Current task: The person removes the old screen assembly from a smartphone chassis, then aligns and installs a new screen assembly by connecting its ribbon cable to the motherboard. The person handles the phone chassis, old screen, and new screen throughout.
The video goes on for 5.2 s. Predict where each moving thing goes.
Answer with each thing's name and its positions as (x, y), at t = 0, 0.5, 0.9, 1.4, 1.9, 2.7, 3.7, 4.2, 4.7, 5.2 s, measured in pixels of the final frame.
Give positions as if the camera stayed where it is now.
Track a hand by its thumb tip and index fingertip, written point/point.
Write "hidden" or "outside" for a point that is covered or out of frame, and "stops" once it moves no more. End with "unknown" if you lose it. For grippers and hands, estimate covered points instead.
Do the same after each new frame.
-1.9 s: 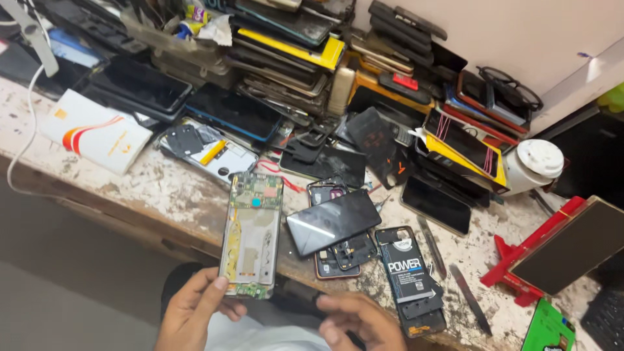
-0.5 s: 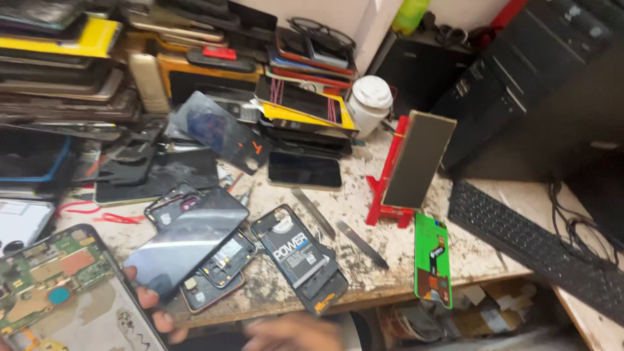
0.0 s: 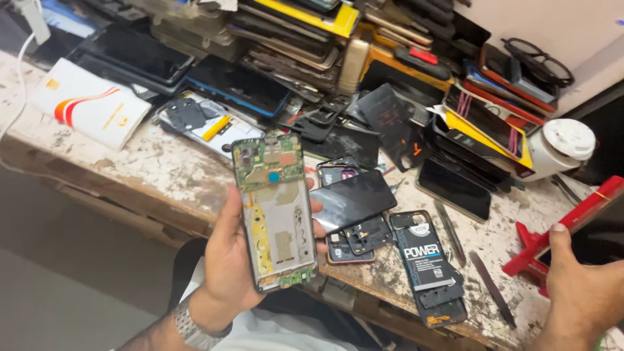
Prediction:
open phone chassis with green circuit boards: (275, 213) (274, 203) (269, 201) (252, 214) (231, 236) (149, 237) (154, 231) (169, 234) (172, 237) (177, 232)
smartphone with green line on its display: (595, 239) (590, 236) (602, 255) (486, 241) (334, 271) (278, 249) (285, 243) (297, 245) (303, 243) (304, 242)
left hand: (228, 187)/(303, 181) (226, 177)/(298, 172) (219, 176)/(296, 170) (204, 182)/(286, 181) (178, 204)/(265, 197) (69, 239)/(175, 189) (75, 240)/(172, 182) (93, 236)/(198, 185) (95, 240)/(192, 184) (101, 231)/(210, 187)
right hand: (555, 236)/(598, 248) (564, 241)/(592, 249) (602, 244)/(617, 248) (533, 280)/(458, 215) (340, 296)/(369, 227) (290, 296)/(301, 226) (312, 303)/(315, 227) (305, 283)/(326, 225) (301, 280)/(307, 244) (299, 282)/(312, 244)

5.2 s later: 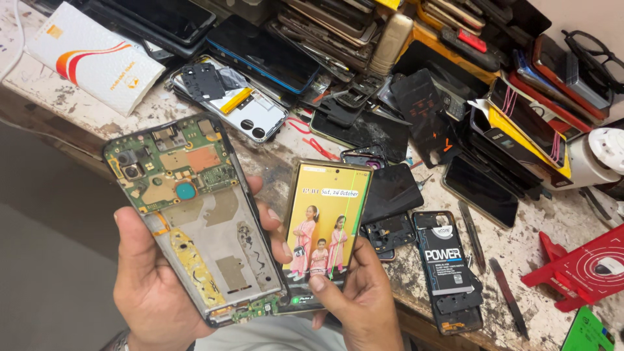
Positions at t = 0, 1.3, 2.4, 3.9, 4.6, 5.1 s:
open phone chassis with green circuit boards: (197, 219) (197, 211) (238, 202) (260, 139) stops
smartphone with green line on its display: (323, 236) (322, 233) (336, 242) (279, 280) stops
left hand: (113, 211)/(236, 173) (117, 201)/(233, 167) (169, 170)/(278, 162) (211, 110)/(291, 115) (211, 113)/(287, 117) (214, 115)/(286, 118)
right hand: (314, 278)/(328, 238) (369, 263)/(332, 232) (354, 309)/(350, 216) (276, 334)/(291, 246) stops

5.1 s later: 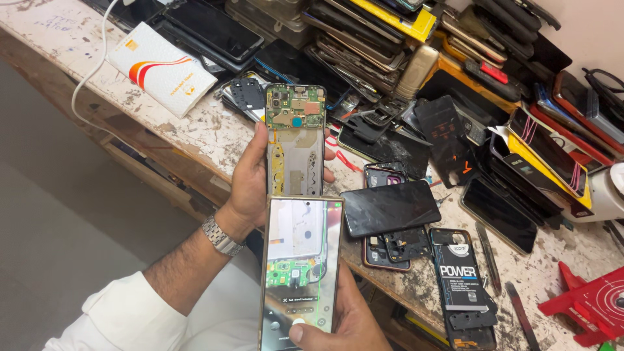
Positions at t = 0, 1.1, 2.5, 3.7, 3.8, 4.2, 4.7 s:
open phone chassis with green circuit boards: (295, 147) (294, 146) (295, 145) (279, 151) (271, 149) (256, 188) (264, 190)
smartphone with green line on its display: (301, 276) (302, 273) (305, 275) (341, 279) (372, 280) outside outside
left hand: (257, 122)/(319, 129) (254, 122)/(318, 129) (256, 122)/(319, 130) (246, 128)/(303, 131) (239, 132)/(289, 134) (254, 141)/(277, 134) (268, 135)/(287, 130)
right hand: (297, 324)/(314, 245) (298, 323)/(314, 245) (299, 324)/(314, 249) (352, 328)/(360, 250) (405, 324)/(392, 260) outside outside

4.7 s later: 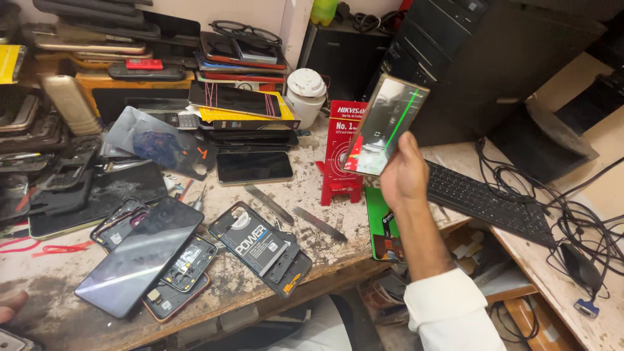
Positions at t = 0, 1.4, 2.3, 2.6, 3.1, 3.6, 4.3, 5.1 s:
open phone chassis with green circuit boards: (10, 343) (8, 349) outside outside outside (15, 317) (35, 317) (58, 312)
smartphone with green line on its display: (386, 125) (345, 139) (336, 141) stops
left hand: outside outside outside outside outside/(14, 265) outside/(41, 256) outside/(53, 263) (77, 349)/(101, 266)
right hand: (407, 133)/(392, 123) (334, 173)/(373, 130) (360, 243)/(359, 224) (240, 318)/(232, 301) outside/(154, 312) outside/(136, 322) (136, 332)/(128, 323) (148, 304)/(139, 302)

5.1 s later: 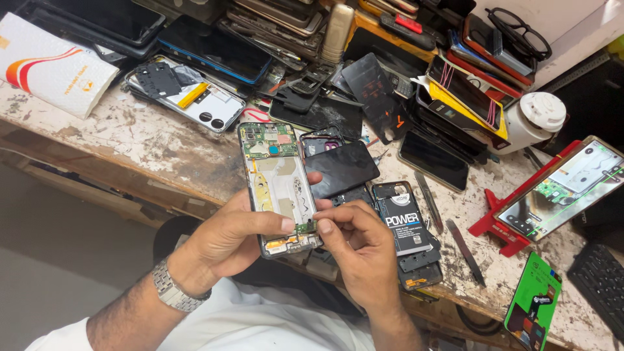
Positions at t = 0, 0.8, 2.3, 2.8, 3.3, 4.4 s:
open phone chassis with green circuit boards: (278, 188) (272, 179) (254, 177) (217, 161) (227, 165) (166, 169)
phone screen panel with orange ribbon cable: hidden hidden hidden (241, 159) (247, 164) (306, 161)
left hand: (288, 223)/(313, 174) (283, 218)/(298, 155) (259, 196)/(284, 146) (251, 188)/(210, 117) (244, 181)/(226, 119) (209, 207)/(174, 100)
right hand: (322, 224)/(317, 217) (304, 256)/(323, 227) (313, 236)/(297, 220) (250, 242)/(258, 210) (262, 234)/(257, 200) (264, 245)/(295, 187)

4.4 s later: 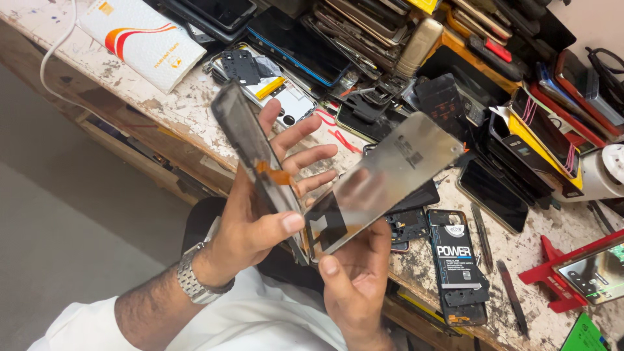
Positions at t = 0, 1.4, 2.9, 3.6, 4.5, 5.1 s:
open phone chassis with green circuit boards: (261, 171) (277, 181) (248, 191) (252, 200) (262, 193) (259, 188)
phone screen panel with orange ribbon cable: (382, 182) (331, 168) (305, 169) (326, 173) (348, 166) (351, 163)
left hand: (303, 218)/(275, 102) (305, 220)/(280, 121) (298, 238)/(249, 125) (311, 249)/(250, 134) (318, 242)/(259, 131) (313, 238)/(259, 126)
right hand: (328, 258)/(364, 204) (313, 263)/(344, 205) (318, 266)/(319, 247) (322, 269)/(323, 245) (331, 255)/(333, 240) (328, 256)/(327, 233)

